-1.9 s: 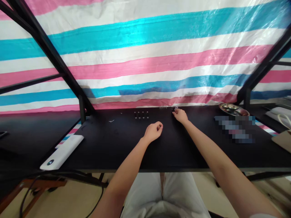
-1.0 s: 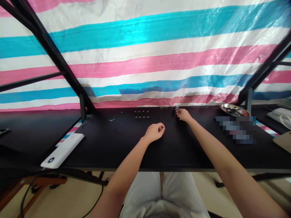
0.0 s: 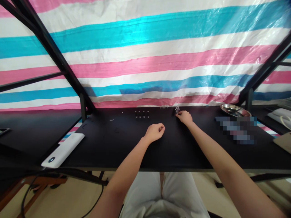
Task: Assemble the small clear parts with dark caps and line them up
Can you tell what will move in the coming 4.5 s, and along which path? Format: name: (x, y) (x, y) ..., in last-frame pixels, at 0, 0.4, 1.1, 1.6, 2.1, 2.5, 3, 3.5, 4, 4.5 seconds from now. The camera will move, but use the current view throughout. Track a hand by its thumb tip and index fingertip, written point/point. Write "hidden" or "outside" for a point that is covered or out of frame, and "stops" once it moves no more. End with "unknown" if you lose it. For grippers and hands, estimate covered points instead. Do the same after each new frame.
dark cap piece: (148, 114) (148, 114) (149, 113) (159, 119) (160, 120) (159, 119) (157, 121) (159, 122) (161, 125) (162, 125)
left hand: (164, 129)/(165, 130) (153, 120)/(152, 115) (150, 115)/(151, 114) (158, 120)/(157, 118) (160, 121)/(159, 119) (158, 119)/(156, 118) (159, 121)/(157, 120) (163, 124)/(161, 123) (165, 125)/(163, 125) (165, 126)/(164, 126)
right hand: (177, 115)/(178, 115) (177, 124)/(179, 124) (169, 125)/(172, 129) (168, 122)/(166, 123) (168, 123)/(167, 124) (170, 121)/(169, 122) (171, 121)/(169, 121) (166, 126)/(164, 127) (165, 128)/(167, 133) (165, 128)/(168, 134)

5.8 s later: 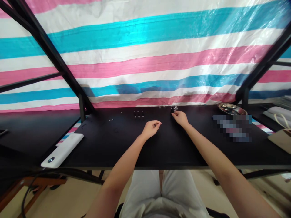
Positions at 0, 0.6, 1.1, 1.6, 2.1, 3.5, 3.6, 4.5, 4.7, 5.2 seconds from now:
dark cap piece: (143, 114) (143, 114) (143, 114) (143, 114) (143, 114) (143, 114) (144, 114) (157, 120) stops
left hand: (160, 124)/(161, 125) (160, 125)/(161, 126) (159, 125)/(161, 125) (159, 126)/(161, 127) (159, 126)/(161, 127) (146, 117)/(142, 111) (145, 116)/(144, 113) (157, 119)/(155, 118) stops
right hand: (172, 114)/(174, 117) (172, 114)/(172, 115) (176, 116)/(175, 115) (176, 116)/(176, 116) (175, 116)/(176, 116) (176, 118)/(178, 118) (176, 118)/(178, 118) (163, 120)/(163, 123) stops

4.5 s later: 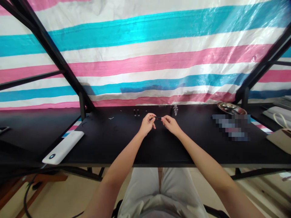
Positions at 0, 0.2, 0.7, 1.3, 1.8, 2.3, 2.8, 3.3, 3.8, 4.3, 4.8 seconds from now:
small clear part: (161, 119) (162, 118) (162, 117) (162, 118) (163, 117) (163, 116) (163, 118) (162, 117) (162, 121) (176, 112) (176, 113)
dark cap piece: (156, 118) (157, 118) (157, 117) (157, 117) (157, 117) (157, 116) (158, 118) (155, 120) (159, 122) (172, 112) (172, 113)
left hand: (156, 118)/(155, 117) (156, 117)/(155, 116) (156, 117)/(154, 116) (156, 117)/(155, 116) (156, 117)/(155, 116) (156, 117)/(154, 116) (157, 118)/(156, 118) (158, 121)/(157, 120) (160, 122)/(160, 121) (158, 121)/(157, 121) (158, 121)/(157, 121)
right hand: (163, 118)/(162, 122) (163, 118)/(163, 121) (163, 119)/(163, 120) (163, 119)/(162, 119) (164, 118)/(163, 118) (165, 118)/(163, 118) (164, 120)/(162, 118) (165, 120)/(163, 118) (161, 125)/(160, 124) (172, 115)/(173, 116) (173, 117)/(174, 117)

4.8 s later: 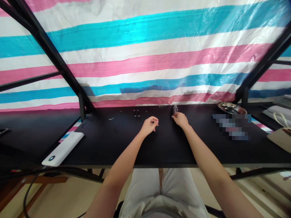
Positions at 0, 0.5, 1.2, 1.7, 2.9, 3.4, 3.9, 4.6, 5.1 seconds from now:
small clear part: hidden hidden hidden hidden (163, 118) (163, 118) (163, 118) (162, 117) (165, 113)
dark cap piece: (139, 113) (139, 113) (139, 113) (138, 114) (158, 118) stops
left hand: (158, 122)/(157, 121) (159, 123)/(158, 122) (145, 117)/(143, 112) (141, 119)/(137, 109) (158, 118)/(156, 117) stops
right hand: (173, 117)/(174, 117) (174, 117)/(176, 118) (175, 119)/(178, 119) (175, 119)/(178, 121) (163, 116)/(163, 121) (163, 117)/(163, 121) (164, 116)/(164, 122) (164, 116)/(164, 121) (171, 113)/(168, 117)

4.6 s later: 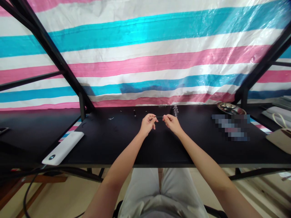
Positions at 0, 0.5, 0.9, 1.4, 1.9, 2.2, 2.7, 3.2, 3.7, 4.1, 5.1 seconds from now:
small clear part: (162, 117) (165, 113) (160, 118) (162, 121) (174, 115) (175, 115) (175, 115) (177, 117) stops
dark cap piece: (156, 117) (156, 117) (155, 119) (158, 121) (172, 115) (172, 115) (171, 115) (171, 115) (171, 115) (171, 115) hidden
left hand: (157, 118)/(155, 117) (156, 118)/(154, 117) (159, 120)/(157, 119) (160, 122)/(160, 120) (160, 123)/(159, 121) (160, 123)/(159, 122) (160, 123)/(159, 122) (160, 123)/(159, 122) (160, 123)/(159, 122) (146, 115)/(145, 114) (137, 114)/(132, 112)
right hand: (164, 116)/(164, 121) (171, 113)/(168, 117) (162, 119)/(160, 119) (160, 125)/(159, 125) (171, 117)/(172, 119) (171, 118)/(172, 119) (171, 117)/(172, 119) (177, 119)/(176, 119) (175, 119)/(176, 120) (175, 121)/(177, 121) (170, 119)/(174, 124)

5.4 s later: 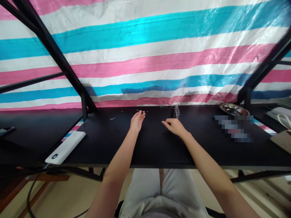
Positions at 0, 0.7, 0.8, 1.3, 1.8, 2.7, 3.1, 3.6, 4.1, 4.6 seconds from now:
small clear part: hidden (162, 119) (162, 119) (163, 118) (163, 118) (163, 119) (161, 120) (184, 111) (179, 119) (178, 120)
dark cap piece: (141, 113) (157, 118) (158, 118) (158, 117) (158, 117) (158, 119) (157, 119) (157, 119) (171, 118) (171, 118)
left hand: (141, 111)/(141, 112) (159, 120)/(159, 117) (159, 120)/(159, 117) (158, 118)/(158, 117) (157, 118)/(157, 117) (158, 119)/(157, 118) (159, 120)/(158, 118) (161, 121)/(160, 119) (172, 121)/(171, 121) (173, 121)/(171, 120)
right hand: (163, 122)/(167, 127) (164, 118)/(163, 122) (164, 119)/(163, 122) (164, 120)/(163, 121) (166, 120)/(163, 118) (164, 122)/(161, 119) (163, 123)/(161, 121) (183, 115)/(183, 114) (179, 119)/(179, 120) (178, 122)/(178, 122)

